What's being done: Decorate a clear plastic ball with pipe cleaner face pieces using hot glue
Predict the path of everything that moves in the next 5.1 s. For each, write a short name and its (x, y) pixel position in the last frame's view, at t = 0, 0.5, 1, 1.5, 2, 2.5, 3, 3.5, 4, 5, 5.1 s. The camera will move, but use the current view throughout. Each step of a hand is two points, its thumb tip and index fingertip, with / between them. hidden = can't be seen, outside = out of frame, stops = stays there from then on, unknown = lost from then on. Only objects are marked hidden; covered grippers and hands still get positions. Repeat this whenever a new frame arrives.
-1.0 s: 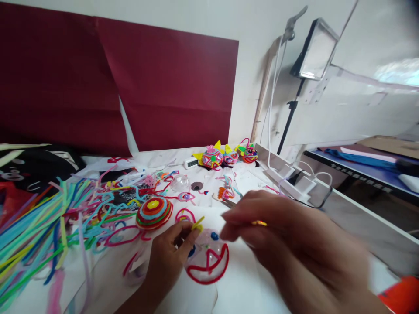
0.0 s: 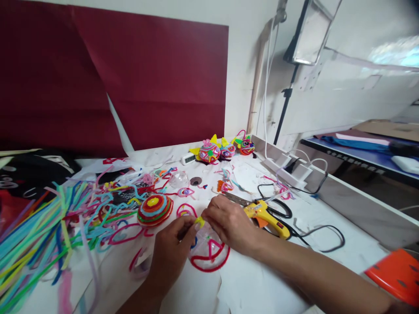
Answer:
small yellow pipe cleaner piece: (200, 222) (198, 221) (198, 221) (194, 219) (199, 222) (199, 223) (198, 223) (200, 226) (199, 233) (200, 232) (200, 229)
left hand: (199, 224)/(198, 227) (197, 224)/(196, 227) (197, 225)/(195, 226) (193, 223)/(192, 225) (197, 226)/(197, 228) (195, 228)/(199, 228) stops
right hand: (206, 217)/(203, 221) (203, 218)/(199, 221) (202, 217)/(198, 220) (197, 224)/(192, 221) (205, 222)/(199, 229) (203, 225)/(201, 231) (204, 227)/(203, 234) (202, 228)/(199, 234) (198, 242)/(203, 236) (201, 234)/(202, 230) (199, 232)/(201, 230)

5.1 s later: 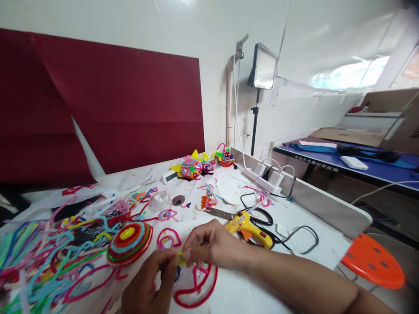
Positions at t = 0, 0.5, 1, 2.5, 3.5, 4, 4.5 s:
small yellow pipe cleaner piece: (181, 259) (179, 252) (180, 250) stops
left hand: (175, 259)/(175, 259) (175, 255)/(173, 259) (177, 254)/(174, 254) (181, 252)/(182, 262) (179, 252)/(179, 262) (178, 250)/(177, 261) (179, 253)/(179, 265)
right hand: (179, 263)/(183, 259) (186, 259)/(187, 260) (186, 251)/(184, 256) (177, 261)/(187, 253) (175, 257)/(185, 249) (180, 258)/(185, 247) (183, 258)/(187, 253)

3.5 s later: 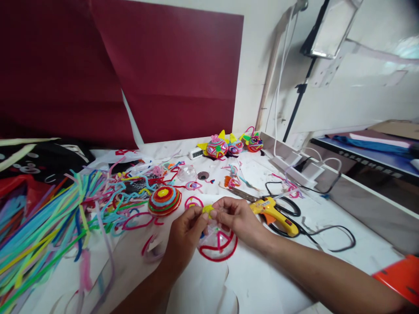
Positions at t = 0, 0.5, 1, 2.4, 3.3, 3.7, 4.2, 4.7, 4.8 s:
left hand: (207, 214)/(206, 223) (206, 213)/(203, 222) (207, 216)/(206, 224) (204, 210)/(205, 219) (209, 215)/(207, 221) (206, 212)/(205, 221) (207, 213)/(205, 218) (207, 213)/(206, 214) (209, 215)/(206, 215)
right hand: (206, 216)/(212, 213) (209, 218)/(212, 212) (211, 220)/(214, 217) (210, 209)/(212, 212) (213, 218)/(215, 216) (211, 216)/(215, 214) (210, 217)/(213, 212) (211, 220)/(216, 220) (213, 221)/(217, 222)

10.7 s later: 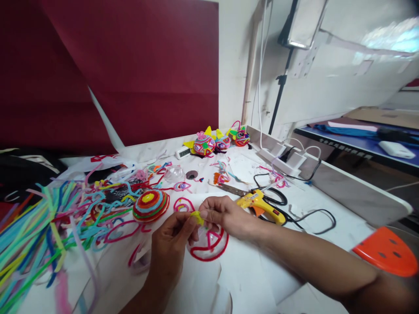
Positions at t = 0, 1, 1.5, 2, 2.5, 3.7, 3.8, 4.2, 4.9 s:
right hand: (195, 216)/(202, 219) (203, 219)/(204, 222) (201, 218)/(203, 221) (199, 219)/(199, 225) (208, 223)/(207, 226) (205, 221)/(206, 223) (204, 221)/(206, 223) (196, 223)/(203, 222) (209, 224)/(209, 225)

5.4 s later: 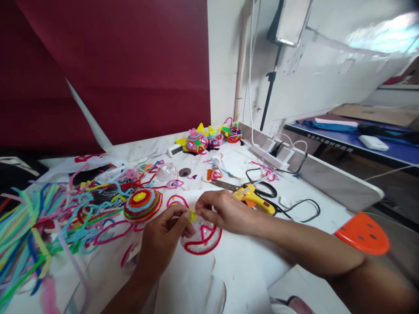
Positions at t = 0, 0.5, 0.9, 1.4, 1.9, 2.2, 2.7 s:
yellow hot glue gun: (250, 195) (249, 196) (247, 195) (243, 178) (237, 202) (236, 204) (237, 205)
right hand: (204, 211)/(203, 213) (256, 203)/(261, 204) (255, 198)/(258, 201) (249, 197)/(249, 190) (238, 216)/(238, 204) (238, 217)/(237, 211) (240, 216)/(241, 216)

